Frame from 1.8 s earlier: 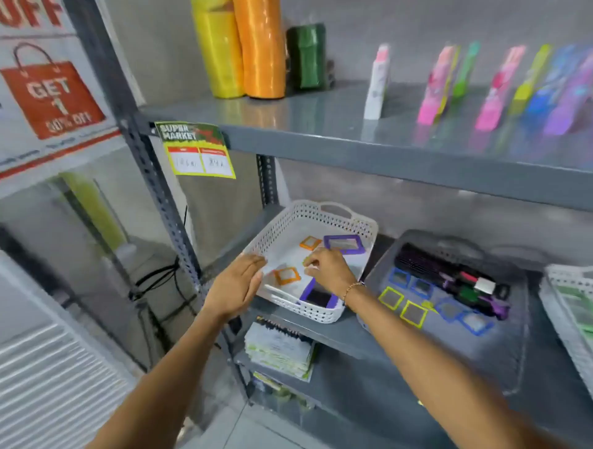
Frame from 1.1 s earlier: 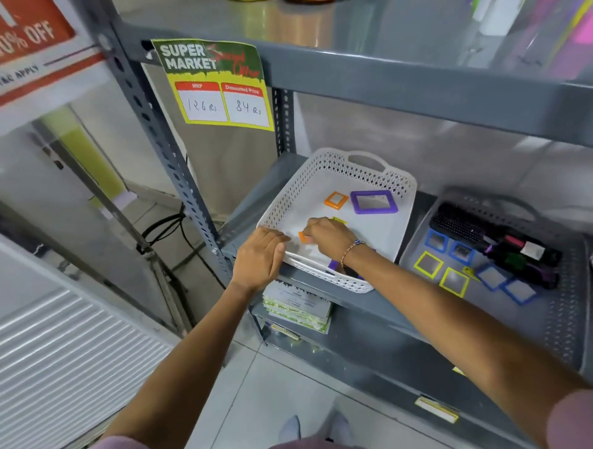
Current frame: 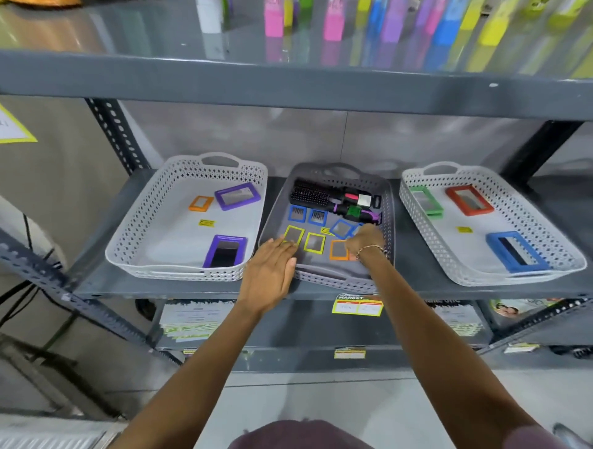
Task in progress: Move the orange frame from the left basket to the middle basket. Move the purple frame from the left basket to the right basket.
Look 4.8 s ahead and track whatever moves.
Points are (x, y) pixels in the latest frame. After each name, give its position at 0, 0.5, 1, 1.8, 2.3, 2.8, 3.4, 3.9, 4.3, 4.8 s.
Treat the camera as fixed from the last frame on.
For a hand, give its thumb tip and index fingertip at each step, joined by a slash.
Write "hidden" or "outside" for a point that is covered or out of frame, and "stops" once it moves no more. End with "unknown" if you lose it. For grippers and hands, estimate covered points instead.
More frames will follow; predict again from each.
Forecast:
small orange frame: (201, 203) (201, 203) (201, 203) (201, 201) (349, 226) (363, 257) stops
purple frame: (225, 253) (225, 253) (225, 253) (225, 253) (225, 253) (225, 253) (224, 252) (222, 252) (211, 236) (403, 208)
left hand: (291, 252)/(290, 248) (289, 251)/(290, 250) (138, 236)/(148, 227) (129, 239)/(144, 231) (299, 235)/(298, 223) (292, 254)/(290, 249) (233, 227)/(239, 218) (134, 249)/(144, 249) (128, 237)/(148, 240) (361, 262)/(355, 250)
right hand: (352, 242)/(353, 240) (353, 242)/(355, 243) (217, 197)/(213, 201) (210, 188)/(204, 187) (355, 215)/(357, 213) (374, 234)/(372, 228) (274, 205)/(267, 206) (234, 250)/(236, 233) (223, 226)/(220, 210) (414, 189)/(415, 190)

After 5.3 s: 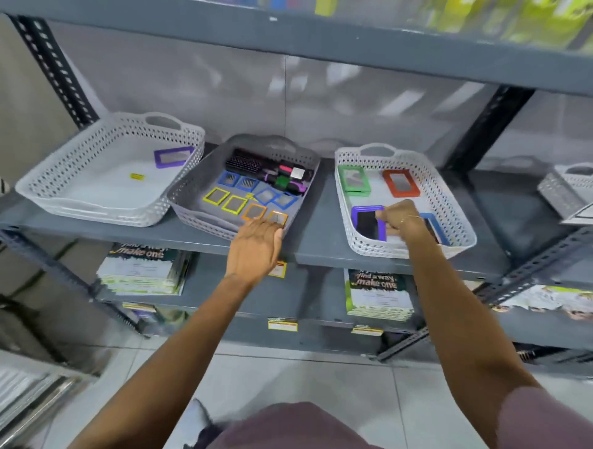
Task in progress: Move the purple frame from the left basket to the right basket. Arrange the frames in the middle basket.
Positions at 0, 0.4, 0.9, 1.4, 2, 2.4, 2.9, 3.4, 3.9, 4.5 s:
purple frame: (173, 156) (173, 156) (173, 156) (173, 156) (165, 154) (157, 157) (184, 133) (354, 173) (367, 222) (366, 224)
left hand: (275, 229)/(274, 233) (274, 226)/(268, 239) (219, 193)/(224, 191) (47, 179)/(61, 180) (33, 180)/(57, 193) (33, 179)/(58, 194) (125, 161)/(150, 166) (278, 224)/(277, 220) (274, 228)/(275, 228) (265, 223)/(266, 214)
right hand: (374, 216)/(386, 219) (371, 218)/(383, 218) (301, 164)/(293, 170) (154, 152)/(158, 155) (145, 159)/(181, 153) (140, 163)/(183, 144) (188, 136)/(191, 124) (366, 172)/(366, 172) (376, 218)/(381, 219) (384, 192)/(382, 198)

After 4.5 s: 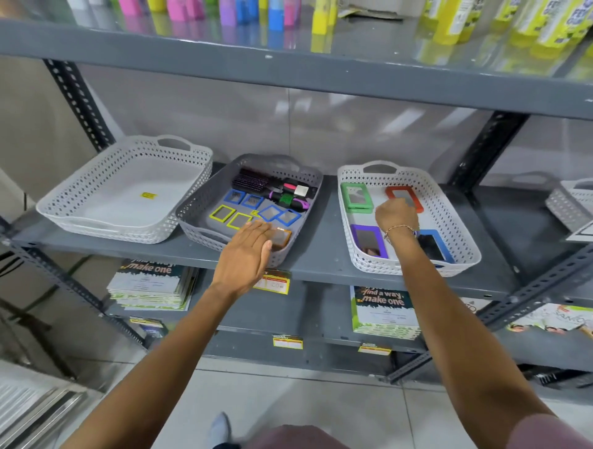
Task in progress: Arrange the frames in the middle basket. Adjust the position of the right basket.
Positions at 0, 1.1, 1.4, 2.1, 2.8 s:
left hand: (268, 240)/(270, 232) (190, 222)/(204, 226) (189, 221)/(203, 226) (151, 234)/(175, 228) (171, 208)/(185, 209)
right hand: (386, 209)/(384, 215) (294, 211)/(296, 207) (264, 212)/(267, 212) (283, 186)/(284, 196) (299, 229)/(294, 221)

